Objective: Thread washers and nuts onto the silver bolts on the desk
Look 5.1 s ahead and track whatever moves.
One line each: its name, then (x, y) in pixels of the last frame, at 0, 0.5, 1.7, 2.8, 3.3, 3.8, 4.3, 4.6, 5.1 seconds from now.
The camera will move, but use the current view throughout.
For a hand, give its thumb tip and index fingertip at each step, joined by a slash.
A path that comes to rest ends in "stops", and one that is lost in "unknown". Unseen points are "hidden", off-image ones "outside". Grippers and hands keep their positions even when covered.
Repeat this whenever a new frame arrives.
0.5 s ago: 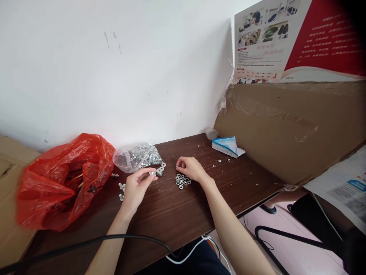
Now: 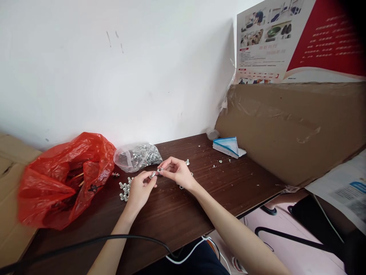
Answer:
silver bolt: (153, 175) (155, 180) (157, 178) (159, 172) (160, 171) (160, 170) (161, 171) (161, 171) (157, 170)
left hand: (158, 176)/(160, 174) (163, 180)/(163, 180) (164, 180)/(157, 181) (161, 176)/(160, 170) (160, 174)/(161, 171) (160, 174)/(161, 171) (159, 173)/(160, 169) (159, 173)/(161, 170) (156, 171)/(157, 168)
right hand: (160, 173)/(163, 170) (156, 178)/(158, 175) (159, 175)/(160, 172) (162, 169)/(163, 168) (163, 168)/(161, 166) (165, 164)/(161, 166) (165, 164)/(165, 177) (165, 163)/(165, 175) (161, 170)/(160, 170)

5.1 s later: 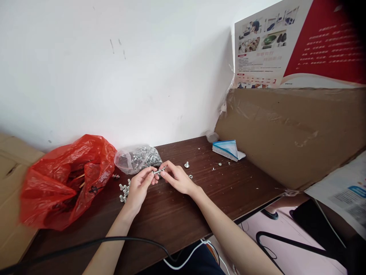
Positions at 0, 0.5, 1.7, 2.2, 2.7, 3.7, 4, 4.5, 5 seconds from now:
silver bolt: (157, 173) (159, 176) (154, 181) (158, 179) (159, 176) stops
left hand: (155, 173)/(157, 170) (159, 175)/(162, 174) (158, 183)/(158, 184) (161, 183)/(161, 184) (160, 180)/(159, 180) (159, 179)/(159, 180) (160, 179)/(159, 180) (160, 181)/(160, 180) (161, 179)/(160, 175)
right hand: (161, 172)/(160, 172) (161, 175)/(164, 183) (157, 178)/(160, 181) (158, 176)/(165, 184) (159, 175)/(162, 178) (159, 176)/(160, 177) (159, 175)/(162, 178) (158, 178)/(160, 178) (162, 170)/(167, 183)

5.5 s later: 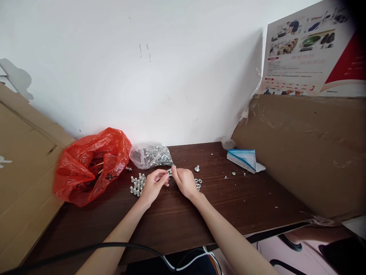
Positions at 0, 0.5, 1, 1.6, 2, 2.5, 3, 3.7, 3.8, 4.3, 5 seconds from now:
left hand: (170, 175)/(169, 173) (170, 175)/(170, 173) (171, 176)/(169, 174) (172, 176)/(171, 174) (173, 177)/(173, 173) (171, 175)/(170, 172) (168, 172)/(167, 169) (168, 172)/(165, 169) (168, 172)/(166, 169) (166, 172)/(163, 168) (168, 173)/(168, 166)
right hand: (173, 167)/(176, 180) (173, 167)/(175, 180) (172, 168)/(176, 180) (173, 168)/(176, 180) (172, 168)/(175, 180) (171, 167)/(173, 175) (166, 167)/(165, 170) (168, 166)/(166, 168) (169, 165)/(167, 167) (168, 167)/(170, 175) (167, 168)/(170, 178)

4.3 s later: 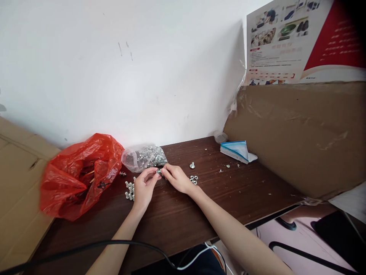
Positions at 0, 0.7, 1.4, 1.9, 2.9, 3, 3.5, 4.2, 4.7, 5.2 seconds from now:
left hand: (160, 174)/(158, 170) (162, 175)/(163, 168) (164, 179)/(164, 173) stops
right hand: (162, 169)/(166, 177) (162, 170)/(165, 180) (161, 170)/(167, 180) (161, 171)/(166, 181) (161, 171)/(166, 181) (161, 170)/(167, 181) (162, 169)/(167, 180) (174, 166)/(175, 181) (174, 161)/(171, 159) unknown

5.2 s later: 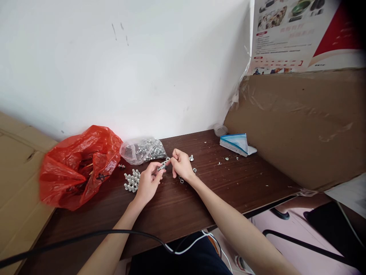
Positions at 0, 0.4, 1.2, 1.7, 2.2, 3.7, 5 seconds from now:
left hand: (164, 170)/(162, 166) (162, 169)/(160, 165) (162, 170)/(160, 166) (163, 170)/(161, 166) (162, 169)/(160, 166) (156, 165)/(161, 165) (159, 167)/(164, 167)

